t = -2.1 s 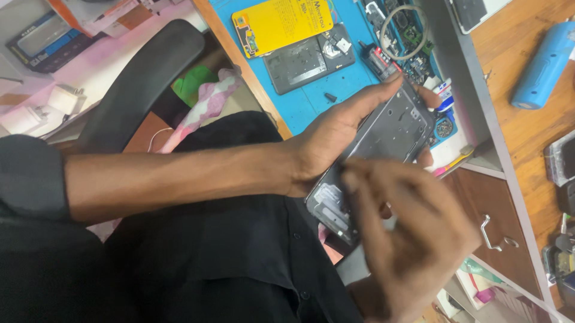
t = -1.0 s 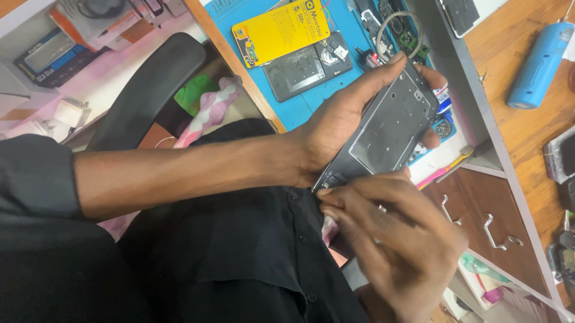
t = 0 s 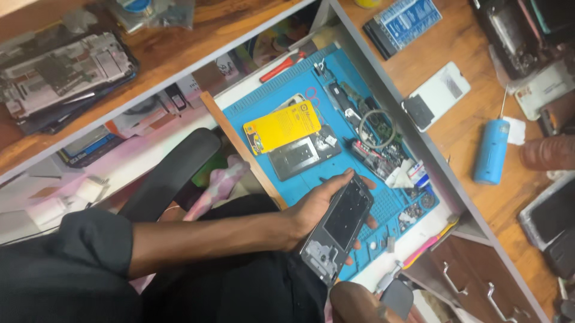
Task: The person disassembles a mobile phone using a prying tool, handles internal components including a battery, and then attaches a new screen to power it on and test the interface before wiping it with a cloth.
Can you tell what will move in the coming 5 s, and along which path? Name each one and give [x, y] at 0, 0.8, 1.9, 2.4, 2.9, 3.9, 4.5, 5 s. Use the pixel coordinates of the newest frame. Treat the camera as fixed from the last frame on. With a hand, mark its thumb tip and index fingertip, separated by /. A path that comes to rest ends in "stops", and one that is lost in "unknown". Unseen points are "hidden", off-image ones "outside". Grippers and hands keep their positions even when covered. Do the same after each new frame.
black phone frame: [338, 230] hidden [296, 176] [319, 163] [337, 190] [403, 197] [405, 218] [410, 203]
black smartphone: hidden [47, 75] outside outside outside outside outside hidden
left hand: [347, 170]/[373, 190] [292, 143]/[317, 159] [289, 144]/[314, 154] [274, 143]/[304, 135] [343, 140]/[373, 129] [365, 161]/[401, 144] [375, 144]/[440, 176] [383, 144]/[444, 186]
right hand: [380, 213]/[382, 208] [219, 13]/[298, 1] outside [191, 108]/[238, 48] [411, 226]/[408, 214] [453, 238]/[461, 234] [431, 201]/[457, 192] [400, 200]/[423, 191]

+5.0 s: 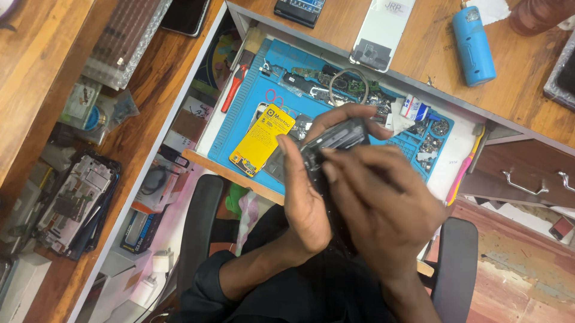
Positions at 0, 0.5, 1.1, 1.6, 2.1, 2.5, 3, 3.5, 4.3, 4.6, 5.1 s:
black phone frame: [332, 166] [338, 200] [336, 194] [342, 189] [325, 185] [328, 181] [326, 174] [357, 149] [369, 156] stops
small metal prying blade: hidden [317, 164] [321, 180] [336, 180] [407, 142] [392, 143] [406, 158] hidden hidden hidden hidden
left hand: [269, 136]/[361, 127] [279, 124]/[376, 136] [310, 108]/[376, 145] [324, 98]/[384, 126] [295, 119]/[328, 129] [330, 135]/[341, 136] [340, 142]/[336, 130] [338, 147]/[335, 123] [353, 112]/[346, 100] [351, 106]/[346, 95] [349, 108]/[343, 92]
right hand: [328, 166]/[336, 148] [328, 180]/[332, 163] [339, 198]/[337, 176] [348, 196]/[347, 178] [403, 145]/[396, 143] [394, 149]/[390, 143] [350, 186]/[337, 173] [370, 172]/[369, 152] [369, 180]/[377, 159] [365, 180]/[376, 161] [361, 180]/[379, 161]

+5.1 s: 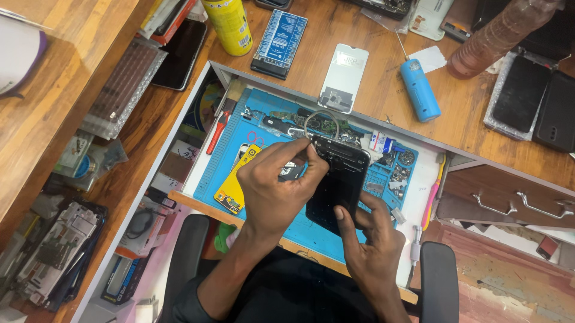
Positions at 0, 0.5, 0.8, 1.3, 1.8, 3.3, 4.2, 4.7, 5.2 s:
left hand: [315, 149]/[308, 137] [314, 149]/[307, 132] [316, 152]/[311, 135] [315, 150]/[309, 136] [314, 150]/[307, 148] [312, 150]/[306, 131] [305, 134]/[301, 123] [315, 156]/[318, 126] [308, 150]/[308, 130]
right hand: [339, 210]/[353, 192] [339, 209]/[353, 192] [337, 208]/[352, 189] [337, 209]/[351, 192] [333, 208]/[349, 191] [341, 208]/[348, 191] [344, 211]/[351, 196] [342, 211]/[349, 196] [336, 214]/[343, 199]

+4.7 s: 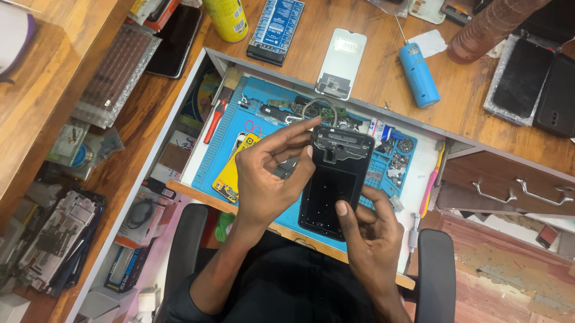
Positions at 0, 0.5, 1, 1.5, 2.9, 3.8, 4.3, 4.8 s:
black phone frame: [335, 183] [328, 186] [330, 184] [328, 185] [299, 204] [297, 210] [313, 209] [321, 198]
black replacement screen with red tab: [523, 79] [523, 79] [523, 79] [523, 79] [523, 79] [496, 87] [520, 86] [551, 81]
left hand: [311, 149]/[314, 118] [304, 143]/[304, 122] [305, 148]/[304, 123] [308, 147]/[302, 125] [307, 169]/[306, 157] [286, 182]/[287, 174] [266, 171]/[292, 184] [300, 196]/[292, 184]
right hand: [340, 205]/[347, 190] [334, 208]/[341, 193] [340, 204]/[342, 187] [335, 207]/[339, 192] [389, 166]/[372, 184] [481, 84]/[512, 85] [540, 81]/[539, 83] [548, 102]/[542, 96]

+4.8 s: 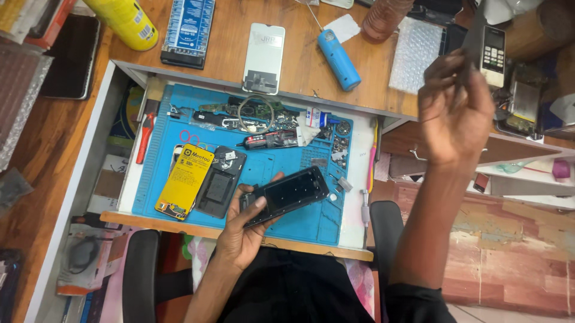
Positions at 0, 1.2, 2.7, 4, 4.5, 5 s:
black phone frame: [284, 196] [270, 191] [276, 158] [248, 174] [247, 173] [253, 175]
black replacement screen with red tab: [471, 49] [258, 154] [323, 153] [283, 175] [254, 174] [217, 183]
left hand: [262, 199]/[252, 189] [279, 178]/[276, 165] [269, 174]/[260, 140] [250, 198]/[239, 136] [244, 199]/[237, 130] [253, 201]/[242, 135]
right hand: [472, 69]/[467, 64] [345, 153]/[341, 137] [382, 141]/[372, 127] [390, 154]/[328, 125] [361, 165]/[323, 113] [329, 166]/[302, 115]

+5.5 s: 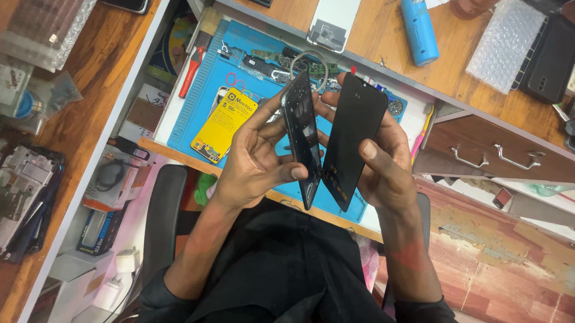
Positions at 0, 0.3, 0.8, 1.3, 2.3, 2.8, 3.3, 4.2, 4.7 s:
black phone frame: [303, 139] [305, 144] [304, 145] [305, 146] [299, 147] [302, 155] [307, 161] [315, 176] [317, 169]
black replacement screen with red tab: [353, 141] [339, 144] [325, 145] [312, 146] [303, 147] [304, 155] [309, 162] [316, 178] [318, 171]
left hand: [309, 170]/[293, 86] [311, 179]/[299, 91] [307, 180]/[299, 102] [307, 179]/[298, 101] [305, 179]/[303, 106] [295, 194]/[303, 133] [303, 200]/[313, 138] [317, 194]/[329, 163] [320, 184]/[332, 151]
right hand: [363, 143]/[348, 82] [341, 152]/[334, 85] [320, 154]/[324, 90] [302, 163]/[316, 92] [294, 175]/[311, 92] [295, 184]/[317, 95] [296, 178]/[331, 90] [339, 149]/[339, 132] [344, 135]/[338, 120]

